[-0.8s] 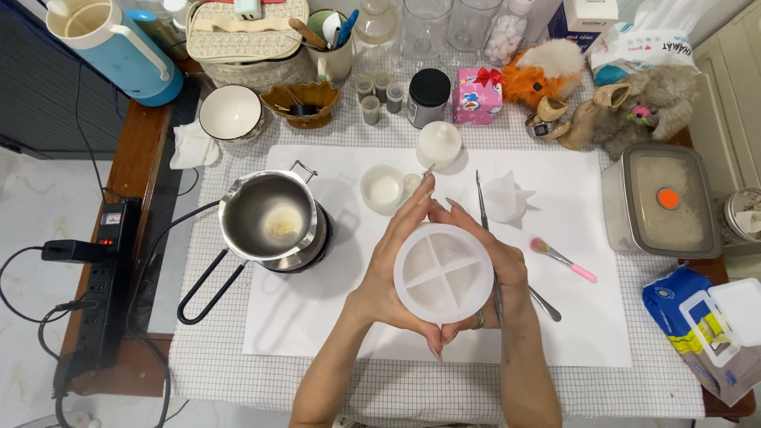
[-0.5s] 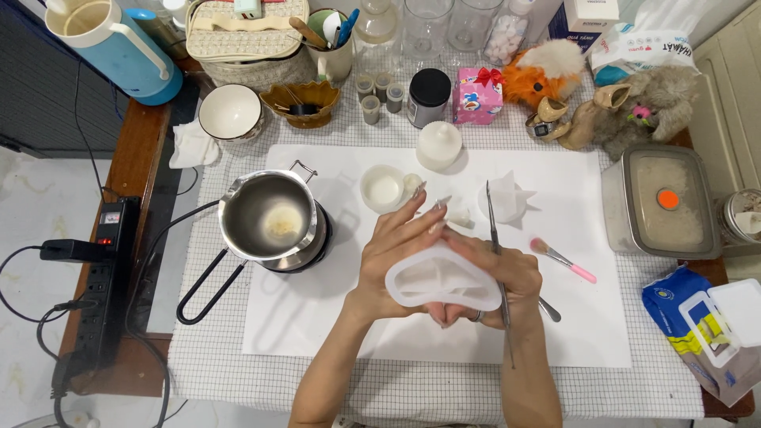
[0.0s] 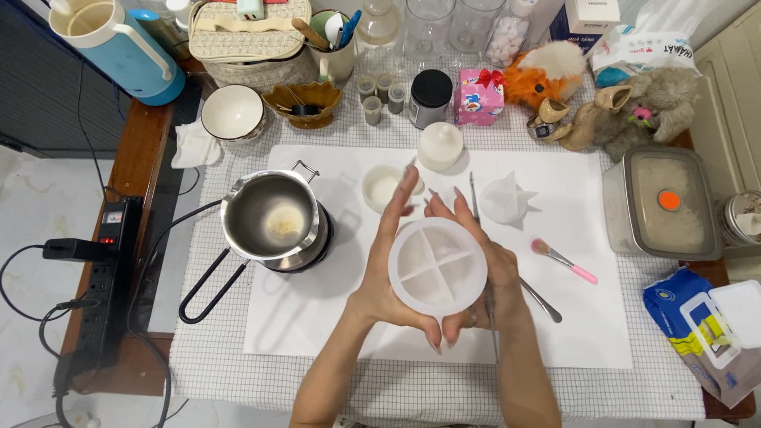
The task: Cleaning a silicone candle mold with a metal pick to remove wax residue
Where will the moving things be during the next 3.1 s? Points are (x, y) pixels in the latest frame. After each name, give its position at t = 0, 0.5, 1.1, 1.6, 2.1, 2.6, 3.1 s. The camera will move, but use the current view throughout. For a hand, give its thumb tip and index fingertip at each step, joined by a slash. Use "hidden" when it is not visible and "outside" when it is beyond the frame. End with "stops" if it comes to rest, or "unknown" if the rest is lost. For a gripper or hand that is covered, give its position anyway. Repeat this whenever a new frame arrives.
translucent round silicone mold: (438, 266) (454, 254) (431, 272) (448, 264) (433, 266) (472, 272) (446, 292)
long metal pick: (486, 266) (502, 256) (498, 281) (507, 271) (502, 264) (523, 271) (508, 284)
left hand: (443, 345)/(405, 189) (411, 313)/(402, 179) (434, 288)/(423, 261) (450, 333)/(419, 211) (365, 314)/(433, 186) (429, 347)/(433, 222) (435, 332)/(426, 272)
right hand: (437, 335)/(455, 206) (459, 264)/(454, 202) (438, 283)/(446, 265) (446, 315)/(486, 217) (452, 330)/(457, 214) (437, 296)/(462, 226) (439, 314)/(453, 261)

